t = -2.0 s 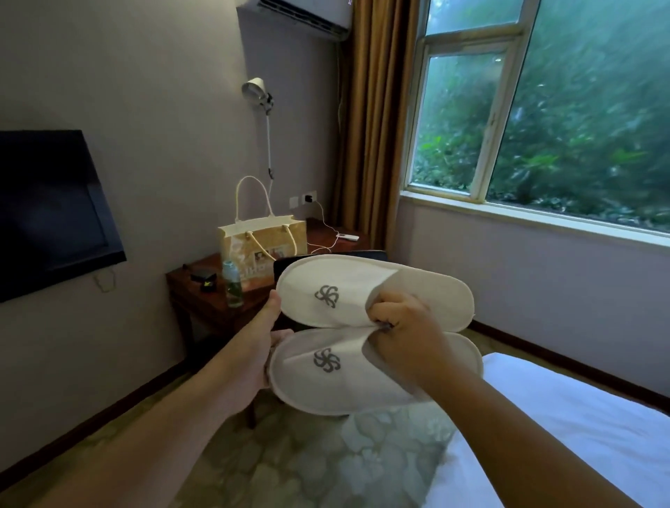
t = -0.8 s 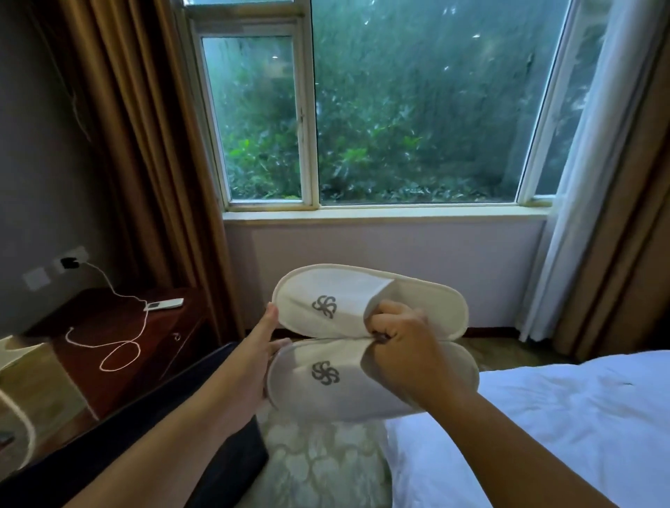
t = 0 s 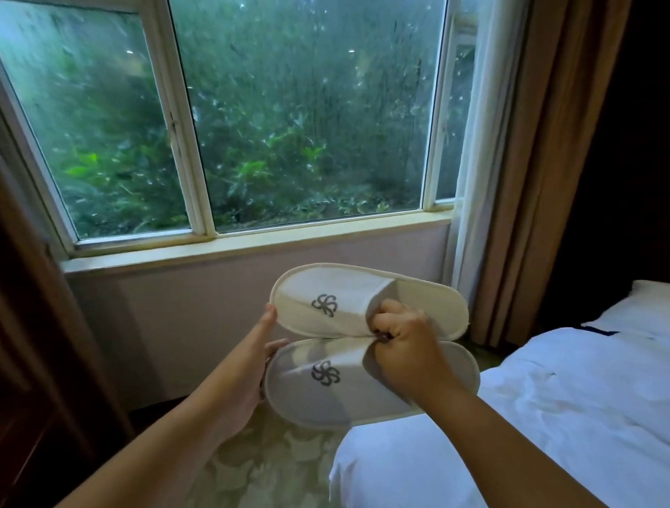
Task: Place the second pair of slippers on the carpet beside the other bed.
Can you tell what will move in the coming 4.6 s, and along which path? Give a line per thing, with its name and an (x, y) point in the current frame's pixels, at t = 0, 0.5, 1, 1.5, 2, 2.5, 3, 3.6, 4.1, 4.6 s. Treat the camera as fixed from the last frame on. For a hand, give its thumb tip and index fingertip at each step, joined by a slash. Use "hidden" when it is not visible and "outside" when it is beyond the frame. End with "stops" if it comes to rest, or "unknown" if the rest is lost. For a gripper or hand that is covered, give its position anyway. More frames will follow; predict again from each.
white hotel slipper with flower logo: (367, 303) (337, 248) (334, 218) (373, 216) (420, 225) (452, 250) (441, 267) (442, 319) (442, 358) (438, 368)
white hotel slipper with flower logo: (370, 380) (343, 292) (332, 250) (363, 241) (405, 243) (432, 266) (422, 282) (423, 333) (424, 372) (420, 381)
left hand: (274, 304)/(301, 335) (287, 247)/(293, 261) (291, 217)/(309, 240) (338, 209)/(350, 224) (391, 209)/(396, 221) (430, 225)/(438, 242) (428, 245)/(430, 262) (429, 295)/(423, 308) (429, 337)/(427, 348) (427, 349)/(425, 361)
right hand: (375, 338)/(368, 342) (346, 270)/(341, 269) (336, 235)/(329, 232) (371, 231)/(366, 228) (414, 235)/(412, 231) (444, 262)/(444, 259) (435, 275)/(437, 272) (435, 324)/(434, 320) (435, 363)/(435, 360) (432, 373)/(432, 371)

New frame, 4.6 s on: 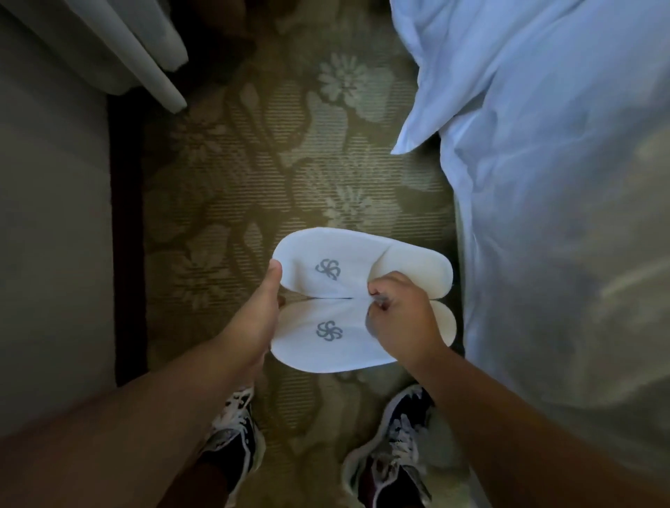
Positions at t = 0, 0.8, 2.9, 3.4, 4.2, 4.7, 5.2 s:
white hotel slipper with flower logo: (362, 265) (368, 214) (380, 194) stops
white hotel slipper with flower logo: (362, 333) (367, 254) (362, 250) stops
left hand: (274, 258)/(293, 272) (327, 211)/(334, 226) (337, 157)/(332, 173) unknown
right hand: (376, 303)/(366, 294) (383, 233)/(383, 234) (430, 147)/(441, 161) (430, 153)/(431, 162) (428, 152)/(429, 163) (424, 174)/(435, 193) (411, 207)/(420, 219)

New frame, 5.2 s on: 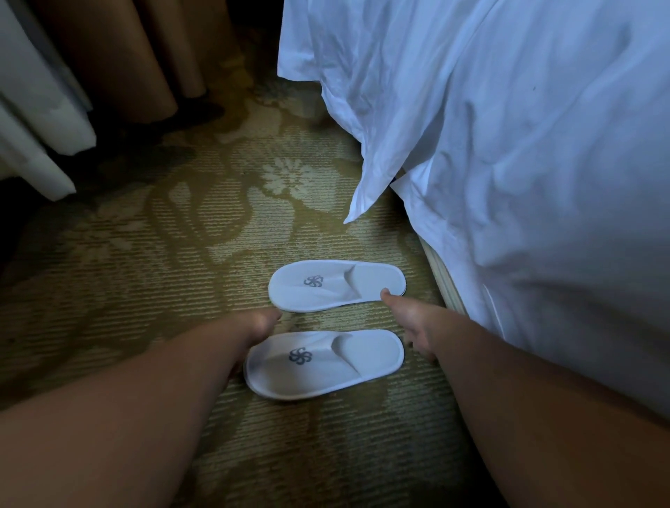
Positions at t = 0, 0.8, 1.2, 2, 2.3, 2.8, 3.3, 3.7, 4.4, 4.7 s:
white hotel slipper with flower logo: (326, 361) (345, 353) (346, 347) (346, 337) stops
left hand: (279, 309)/(262, 326) (286, 282)/(280, 306) (286, 281)/(272, 308) (281, 269)/(280, 315) (279, 271)/(279, 314) (279, 268)/(275, 313) (279, 271)/(278, 319) (281, 271)/(277, 318) (258, 262)/(253, 310) (265, 259)/(260, 311)
right hand: (382, 288)/(398, 308) (413, 300)/(425, 328) (413, 292)/(420, 320) (404, 268)/(414, 298) (404, 265)/(414, 295) (402, 262)/(409, 291) (403, 262)/(406, 289) (400, 258)/(402, 286) (405, 257)/(415, 287) (401, 257)/(414, 285)

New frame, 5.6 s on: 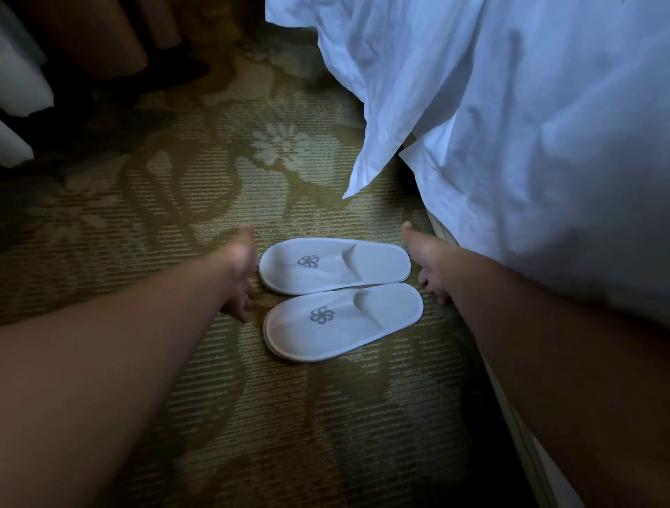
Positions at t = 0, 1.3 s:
left hand: (252, 221)/(246, 265) (257, 226)/(277, 258)

